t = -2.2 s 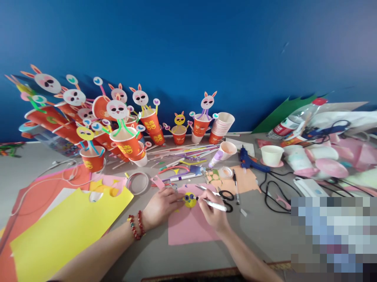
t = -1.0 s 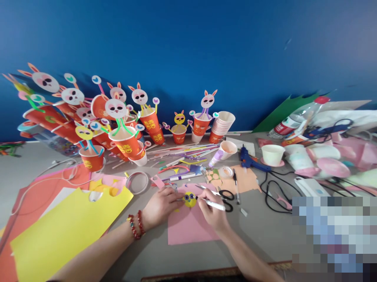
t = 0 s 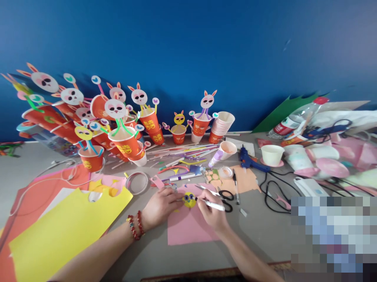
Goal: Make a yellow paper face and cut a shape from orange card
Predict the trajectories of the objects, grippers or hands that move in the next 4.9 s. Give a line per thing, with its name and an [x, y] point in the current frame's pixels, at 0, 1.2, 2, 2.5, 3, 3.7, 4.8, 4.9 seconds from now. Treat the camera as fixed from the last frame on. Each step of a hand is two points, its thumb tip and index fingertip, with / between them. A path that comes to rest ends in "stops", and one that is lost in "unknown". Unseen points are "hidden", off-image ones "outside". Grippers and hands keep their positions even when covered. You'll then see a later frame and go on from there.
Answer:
white marker with black tip: [213, 205] [213, 205] [219, 205] [224, 205] [216, 202] [225, 211] [212, 253] [215, 253]
left hand: [180, 205]/[185, 204] [180, 205]/[185, 204] [178, 203]/[186, 202] [172, 194]/[178, 191] [180, 209]/[180, 209] [185, 222]/[185, 224] [196, 278]/[194, 257] outside/[196, 255]
right hand: [201, 197]/[203, 205] [201, 198]/[202, 205] [205, 197]/[205, 202] [210, 196]/[209, 199] [204, 196]/[200, 195] [207, 211]/[208, 214] [201, 250]/[188, 228] [202, 251]/[190, 227]

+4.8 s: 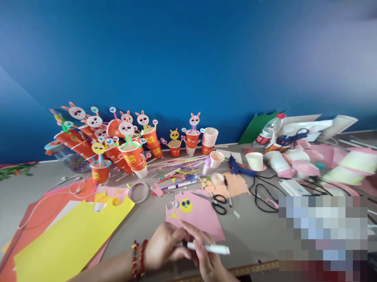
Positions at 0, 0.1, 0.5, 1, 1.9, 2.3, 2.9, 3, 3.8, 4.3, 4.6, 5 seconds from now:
white marker with black tip: [207, 248] [209, 247] [212, 232] [162, 169] [154, 175] stops
thin pen with black grip: [227, 190] [227, 190] [227, 190] [226, 183] [205, 206] [203, 202] stops
left hand: [190, 257]/[190, 248] [190, 259]/[191, 246] [198, 243]/[195, 236] [161, 173]/[161, 175] [178, 222]/[183, 214] [180, 226]/[185, 211] stops
right hand: [195, 239]/[184, 221] [196, 240]/[185, 220] [197, 227]/[184, 210] [226, 187]/[226, 181] [192, 199]/[191, 202] [190, 199]/[190, 203] stops

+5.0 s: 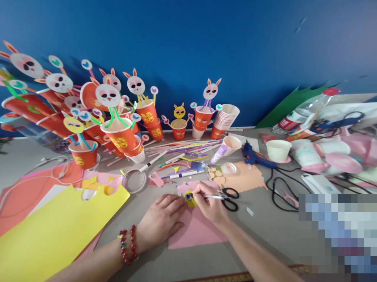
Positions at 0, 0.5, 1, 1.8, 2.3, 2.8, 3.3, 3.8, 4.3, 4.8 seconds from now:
right hand: [196, 191]/[197, 198] [197, 191]/[198, 198] [198, 191]/[198, 198] [198, 191]/[199, 199] [199, 192]/[200, 199] [199, 190]/[201, 198] [200, 190]/[201, 198] [202, 190]/[204, 198] stops

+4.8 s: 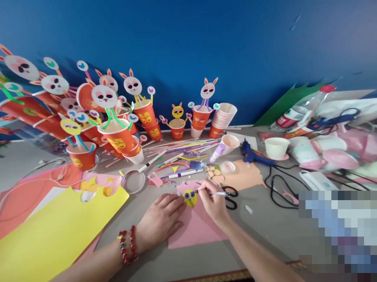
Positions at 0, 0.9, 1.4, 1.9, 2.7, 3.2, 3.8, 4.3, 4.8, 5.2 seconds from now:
thin pen with black grip: [216, 193] [219, 193] [220, 194] [215, 195] [220, 196] [219, 204] [214, 204] [215, 203] [214, 204] [224, 203]
right hand: [202, 188]/[204, 196] [204, 188]/[206, 197] [204, 188]/[207, 198] [199, 190]/[201, 198] [201, 190]/[201, 197] [196, 193]/[197, 200] [194, 194]/[196, 200] [195, 194]/[196, 200] [195, 194]/[196, 201] [199, 191]/[199, 198]

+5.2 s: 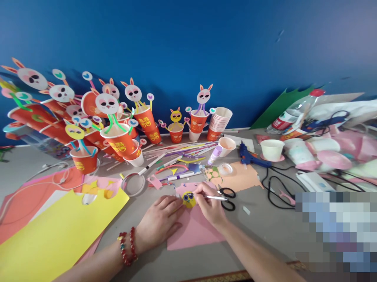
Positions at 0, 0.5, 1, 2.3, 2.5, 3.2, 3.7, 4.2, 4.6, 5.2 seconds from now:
thin pen with black grip: [212, 197] [263, 220] [307, 230] [364, 213] stops
yellow paper face: [188, 200] [189, 201] [189, 201] [189, 202] [191, 209] [159, 203] [156, 200] stops
black-handled scissors: [221, 196] [221, 196] [221, 196] [221, 196] [221, 196] [233, 200] [233, 200] [246, 206] [250, 211] [265, 225]
left hand: [180, 223]/[187, 207] [180, 219]/[187, 209] [176, 210]/[182, 209] [188, 207]/[190, 195] [189, 213]/[192, 200] [159, 207]/[158, 193] [156, 203]/[156, 191] [187, 205]/[192, 197] [210, 202]/[215, 197] [207, 193]/[210, 196]
right hand: [197, 192]/[198, 199] [210, 185]/[209, 186] [222, 186]/[219, 185] [221, 207]/[209, 203] [215, 210]/[205, 209] [222, 198]/[215, 192] [223, 195]/[213, 192] [223, 193]/[216, 192] [236, 193]/[229, 195] [233, 193]/[230, 191]

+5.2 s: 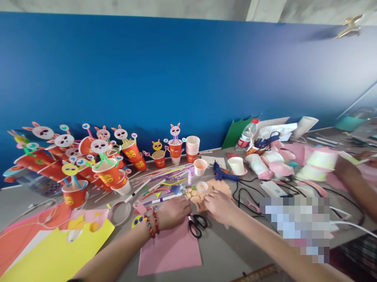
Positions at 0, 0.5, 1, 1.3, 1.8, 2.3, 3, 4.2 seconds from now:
pale orange card: [215, 190] [212, 191] [210, 194] [206, 199] [203, 195] [192, 208] [170, 247] [180, 224]
left hand: [186, 211]/[189, 215] [189, 208]/[191, 211] [201, 203]/[197, 205] [198, 202]/[197, 204] [191, 193]/[193, 191] [170, 276]/[181, 252] [152, 239]/[154, 239] [174, 278]/[178, 233]
right hand: [209, 208]/[206, 207] [210, 207]/[210, 207] [208, 198]/[206, 196] [206, 191]/[202, 190] [213, 198]/[210, 200] [205, 219]/[193, 210] [201, 220]/[190, 212] [201, 214]/[192, 202]

